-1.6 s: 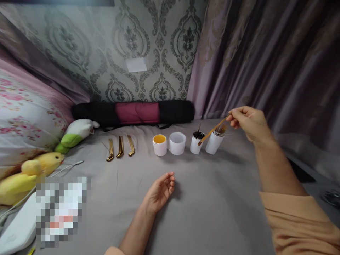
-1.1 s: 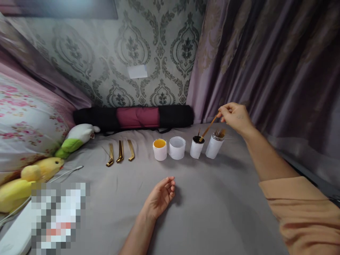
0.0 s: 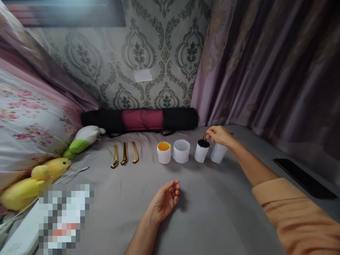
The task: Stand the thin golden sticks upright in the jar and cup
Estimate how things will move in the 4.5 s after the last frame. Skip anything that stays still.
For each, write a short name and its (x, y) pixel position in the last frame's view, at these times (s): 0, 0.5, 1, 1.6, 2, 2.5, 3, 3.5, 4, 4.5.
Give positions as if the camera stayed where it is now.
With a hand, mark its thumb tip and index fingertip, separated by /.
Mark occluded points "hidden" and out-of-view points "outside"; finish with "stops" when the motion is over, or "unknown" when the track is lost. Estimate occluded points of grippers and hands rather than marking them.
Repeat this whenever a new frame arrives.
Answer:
left hand: (174, 182)/(177, 182) (174, 183)/(178, 182) (174, 182)/(177, 182) (174, 182)/(177, 182) (174, 182)/(177, 182) (174, 183)/(177, 182) (173, 183)/(177, 182) (172, 182)/(176, 183) (169, 181)/(172, 181) (169, 183)/(170, 182)
right hand: (208, 132)/(207, 136) (206, 133)/(206, 137) (204, 133)/(203, 138) (204, 132)/(204, 137) (206, 133)/(205, 138) (209, 131)/(207, 136) (208, 135)/(205, 135) (192, 152)/(190, 157) (182, 167)/(181, 173) (182, 169)/(181, 174)

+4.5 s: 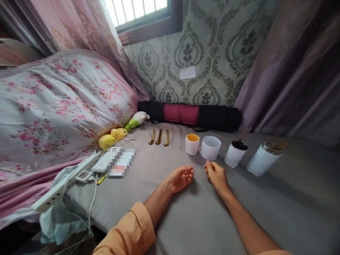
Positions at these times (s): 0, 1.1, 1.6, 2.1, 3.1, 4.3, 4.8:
left hand: (191, 169)/(192, 168) (168, 148)/(168, 147) unknown

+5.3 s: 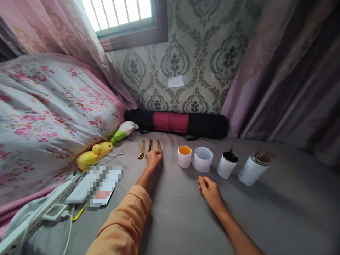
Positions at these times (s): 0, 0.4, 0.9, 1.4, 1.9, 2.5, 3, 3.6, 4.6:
thin golden stick: (160, 147) (163, 150) (164, 154) (167, 158) (171, 165) (178, 156) (196, 166) (199, 179) (198, 180)
left hand: (161, 155)/(161, 154) (165, 156)/(165, 156) (169, 162)/(169, 160) (174, 167)/(174, 166) (178, 173)/(179, 171) (183, 180)/(186, 174) (188, 188)/(195, 181) (189, 191)/(198, 186) (191, 190)/(196, 190)
right hand: (200, 178)/(198, 185) (200, 178)/(198, 185) (200, 178)/(198, 185) (200, 178)/(198, 184) (200, 178)/(198, 184) (200, 178)/(197, 182) (204, 177)/(198, 178) stops

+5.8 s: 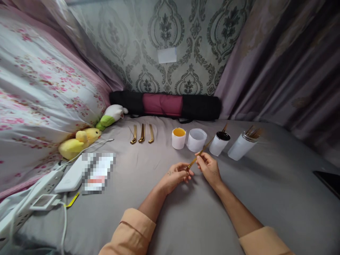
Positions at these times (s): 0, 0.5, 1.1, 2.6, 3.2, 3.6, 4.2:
thin golden stick: (198, 157) (198, 158) (200, 159) (206, 158) (229, 144) (246, 133) (241, 125)
left hand: (190, 176)/(192, 166) (191, 174)/(193, 168) (192, 175)/(194, 171) (190, 173)/(192, 170) (186, 169)/(189, 166) stops
right hand: (198, 156)/(196, 156) (199, 157)/(198, 157) (208, 150)/(205, 149) (227, 143)/(222, 145) (258, 126)/(252, 129) (286, 114)/(277, 116) (264, 106)/(257, 108)

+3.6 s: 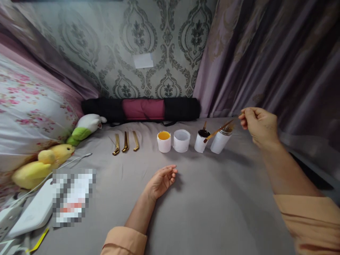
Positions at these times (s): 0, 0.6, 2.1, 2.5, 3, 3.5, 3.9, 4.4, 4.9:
thin golden stick: (220, 129) (216, 122) (205, 128) stops
right hand: (247, 109)/(241, 111) (231, 104)/(226, 106) (205, 120)/(202, 121) (205, 120)/(203, 121) (207, 118)/(205, 118) (218, 111)/(214, 112) (236, 112)/(229, 116) (239, 125)/(232, 132) (209, 140)/(206, 146)

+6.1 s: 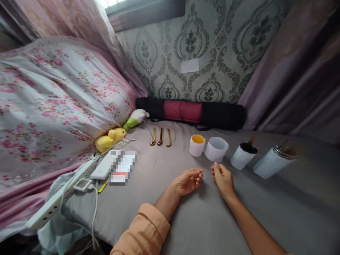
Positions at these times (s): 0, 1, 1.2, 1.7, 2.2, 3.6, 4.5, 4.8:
left hand: (201, 172)/(203, 171) (197, 167)/(198, 167) (194, 163)/(194, 163) (183, 151)/(183, 151) (175, 148)/(176, 147) (171, 143)/(171, 142) stops

